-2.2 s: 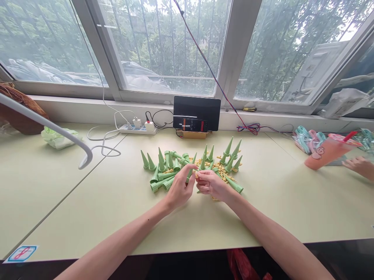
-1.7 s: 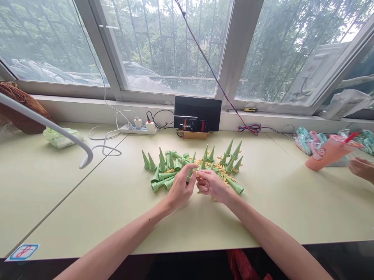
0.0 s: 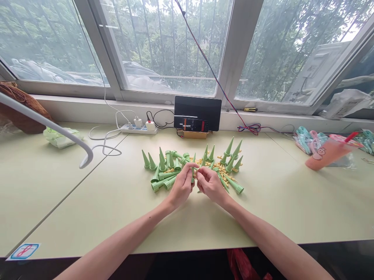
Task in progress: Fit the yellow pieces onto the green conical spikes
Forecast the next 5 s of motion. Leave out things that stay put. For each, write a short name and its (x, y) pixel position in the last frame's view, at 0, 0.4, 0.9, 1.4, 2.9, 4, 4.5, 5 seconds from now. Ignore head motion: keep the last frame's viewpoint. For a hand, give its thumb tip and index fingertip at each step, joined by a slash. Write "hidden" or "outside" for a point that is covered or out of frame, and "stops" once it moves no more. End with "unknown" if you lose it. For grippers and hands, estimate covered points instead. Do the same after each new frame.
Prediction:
green conical spike: (193, 167) (193, 167) (191, 167) (192, 168) (196, 171) (182, 176) stops
green conical spike: (204, 163) (204, 163) (204, 163) (204, 163) (204, 163) (213, 153) (215, 145) (215, 148)
left hand: (193, 168)/(199, 169) (193, 169)/(199, 169) (197, 171)/(198, 163) (199, 172)/(200, 171) (199, 179)/(203, 173) (200, 182)/(210, 185) (200, 183)/(209, 187) (200, 185)/(210, 189)
right hand: (197, 173)/(198, 179) (197, 173)/(199, 180) (197, 170)/(197, 176) (208, 164)/(208, 170) (206, 165)/(208, 174) (221, 148)/(219, 151) (218, 134)/(218, 140) (218, 136)/(218, 142)

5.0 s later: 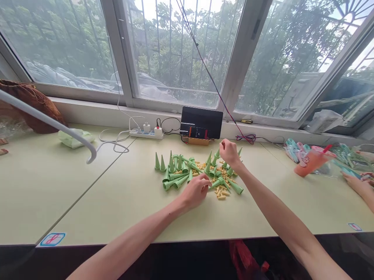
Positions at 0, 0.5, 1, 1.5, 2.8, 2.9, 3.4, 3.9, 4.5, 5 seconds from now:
green conical spike: hidden (193, 165) (193, 165) (192, 166) (198, 169) (198, 170) (200, 164) (201, 161) stops
left hand: (205, 186)/(213, 190) (205, 186)/(214, 190) (209, 193)/(217, 197) (208, 194)/(217, 199) (194, 160)/(202, 168) (197, 162)/(201, 169) (195, 165)/(195, 166) (199, 165)/(196, 165) (202, 168)/(198, 165) (202, 168)/(198, 166)
right hand: (221, 143)/(221, 148) (222, 143)/(223, 138) (198, 168)/(197, 169) (200, 170)/(195, 171) (207, 173)/(202, 172) (206, 173)/(200, 172) (212, 169)/(210, 173) (209, 169)/(213, 177) (204, 183)/(202, 183) (204, 183)/(202, 184)

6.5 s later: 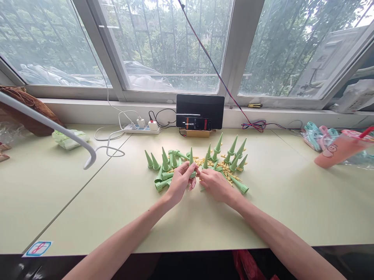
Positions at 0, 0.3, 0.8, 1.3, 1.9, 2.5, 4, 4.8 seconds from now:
left hand: (197, 163)/(197, 171) (197, 163)/(197, 170) (193, 160)/(193, 168) (190, 159)/(193, 165) (196, 161)/(197, 169) (198, 163)/(199, 171) (201, 170)/(200, 173) (201, 170)/(199, 174)
right hand: (203, 181)/(199, 182) (204, 179)/(197, 179) (204, 178)/(196, 177) (205, 173)/(200, 169) (203, 175)/(200, 171) (205, 173)/(201, 170) (204, 173)/(201, 171) (203, 175)/(199, 173)

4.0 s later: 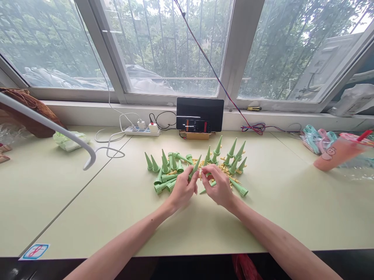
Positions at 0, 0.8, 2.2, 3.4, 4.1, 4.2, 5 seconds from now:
green conical spike: (196, 166) (194, 168) (195, 165) (200, 169) (202, 171) stops
left hand: (201, 172)/(199, 175) (200, 172)/(199, 176) (199, 169)/(197, 176) (201, 172)/(205, 179) (200, 173)/(207, 179) stops
right hand: (203, 175)/(200, 173) (202, 177)/(198, 175) (200, 176)/(200, 173) (197, 177)/(199, 167) (198, 179)/(196, 169) (198, 180)/(196, 169) (197, 183)/(194, 170)

